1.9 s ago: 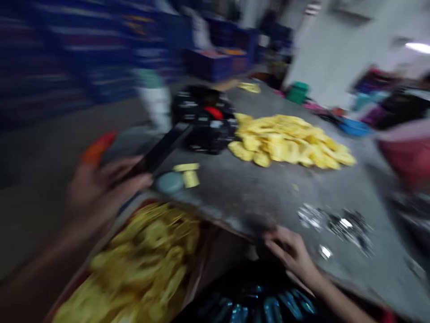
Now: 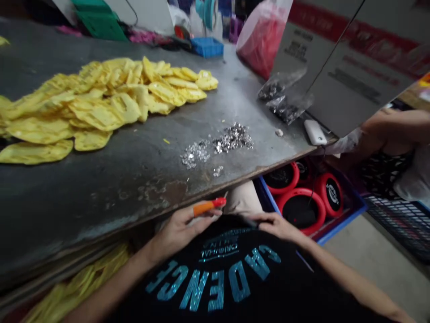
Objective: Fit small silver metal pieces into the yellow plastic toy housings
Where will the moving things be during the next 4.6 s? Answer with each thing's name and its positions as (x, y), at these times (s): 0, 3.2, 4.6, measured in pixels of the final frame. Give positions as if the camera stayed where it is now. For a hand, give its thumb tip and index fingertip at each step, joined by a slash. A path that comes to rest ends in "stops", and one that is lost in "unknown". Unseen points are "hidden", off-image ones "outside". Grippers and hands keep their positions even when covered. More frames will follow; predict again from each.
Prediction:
yellow plastic toy housing: hidden (170, 96) (184, 252)
left hand: (214, 214)/(223, 203) (182, 200)/(185, 188) (175, 224)/(210, 224)
right hand: (259, 223)/(249, 220) (173, 104)/(176, 101) (206, 240)/(213, 232)

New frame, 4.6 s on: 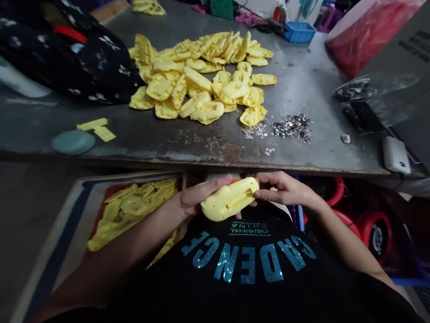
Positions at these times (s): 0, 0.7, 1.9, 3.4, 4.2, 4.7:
yellow plastic toy housing: (230, 199) (233, 151) (251, 165) (264, 173) (266, 178) (263, 172)
small silver metal piece: hidden hidden (300, 148) (277, 154) (278, 157) (277, 160)
left hand: (233, 173)/(252, 190) (224, 132)/(243, 138) (250, 145)/(261, 158) (261, 150)/(277, 162) (263, 154)/(274, 156) (261, 152)/(271, 155)
right hand: (252, 198)/(254, 197) (297, 146)/(295, 139) (303, 150)/(301, 151) (281, 162)/(275, 154) (285, 163)/(275, 151) (279, 162)/(275, 151)

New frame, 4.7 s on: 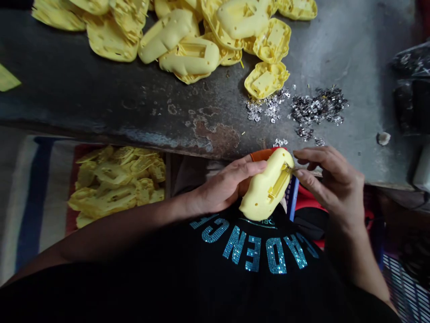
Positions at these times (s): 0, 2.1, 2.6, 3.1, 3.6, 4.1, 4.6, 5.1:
yellow plastic toy housing: (267, 185) (230, 173) (221, 156) (231, 157) (235, 159) (252, 166) (262, 178) (264, 181)
small silver metal piece: hidden hidden hidden hidden (290, 141) (290, 149) (277, 171) (276, 172)
left hand: (272, 162)/(283, 155) (240, 216)/(242, 130) (192, 136)/(232, 127) (206, 141)/(241, 133) (218, 141)/(249, 139) (242, 144)/(267, 151) (260, 149)/(277, 159) (261, 151)/(279, 164)
right hand: (292, 172)/(291, 158) (266, 172)/(261, 172) (277, 121)/(272, 110) (291, 130)/(289, 130) (291, 138)/(289, 141) (291, 152)/(291, 150) (284, 174)/(278, 172) (284, 177)/(271, 173)

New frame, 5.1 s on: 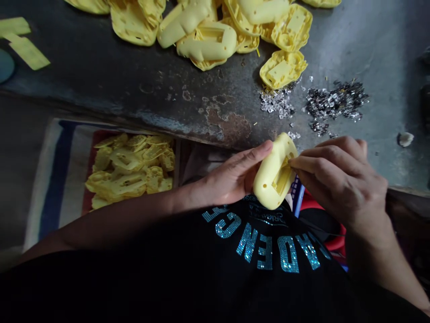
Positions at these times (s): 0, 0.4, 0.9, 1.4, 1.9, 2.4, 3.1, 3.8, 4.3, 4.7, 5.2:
yellow plastic toy housing: (275, 171) (275, 170) (274, 167) (271, 166) (273, 165) (270, 176) (284, 170) (304, 174) (252, 143) (259, 148) (269, 163)
left hand: (275, 138)/(292, 156) (275, 138)/(292, 148) (272, 136)/(289, 147) (267, 134)/(282, 147) (264, 136)/(281, 141) (266, 155)/(276, 155) (287, 181)/(294, 134) (294, 206)/(304, 171) (239, 135)/(257, 116) (254, 141)/(267, 127) (273, 140)/(286, 153)
right hand: (296, 169)/(284, 163) (294, 167)/(289, 160) (299, 169)/(289, 156) (298, 168)/(286, 155) (302, 164)/(288, 155) (295, 178)/(280, 173) (288, 164)/(295, 131) (298, 180)/(329, 153) (302, 137)/(300, 138) (300, 158)/(298, 160) (299, 170)/(299, 171)

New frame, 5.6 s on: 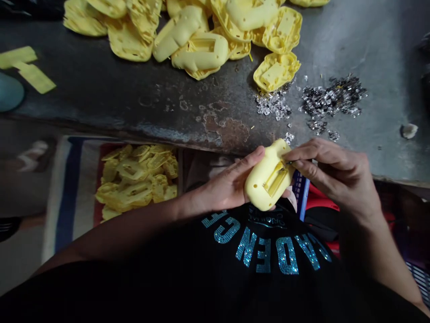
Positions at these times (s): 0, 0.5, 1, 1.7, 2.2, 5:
yellow plastic toy housing: (269, 175) (271, 177) (272, 175) (268, 175) (271, 179) (293, 88)
left hand: (269, 144)/(292, 156) (272, 154)/(289, 160) (272, 154)/(285, 156) (260, 144)/(289, 158) (267, 151)/(292, 164) (268, 97)/(264, 57)
right hand: (291, 165)/(282, 162) (286, 166)/(291, 164) (292, 163)/(296, 170) (293, 169)/(283, 163) (290, 178)/(280, 166) (317, 92)/(305, 107)

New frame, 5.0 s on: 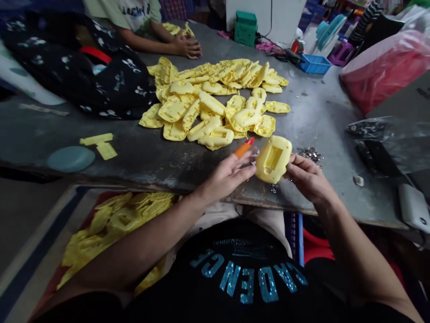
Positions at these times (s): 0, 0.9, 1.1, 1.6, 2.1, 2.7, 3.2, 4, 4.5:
yellow plastic toy housing: hidden hidden (243, 203) (255, 208) (267, 213) (265, 222) (267, 225) (268, 219) (275, 217)
small silver metal piece: hidden hidden hidden (317, 193) (312, 193) (282, 201) (284, 205) hidden hidden
right hand: (286, 164)/(283, 169) (314, 190)/(312, 189) (308, 188)/(309, 188) (319, 198)/(317, 190) (312, 199)/(312, 196) (287, 211)/(281, 205) (290, 213)/(282, 203) (278, 213)/(279, 204) (286, 211)/(288, 203)

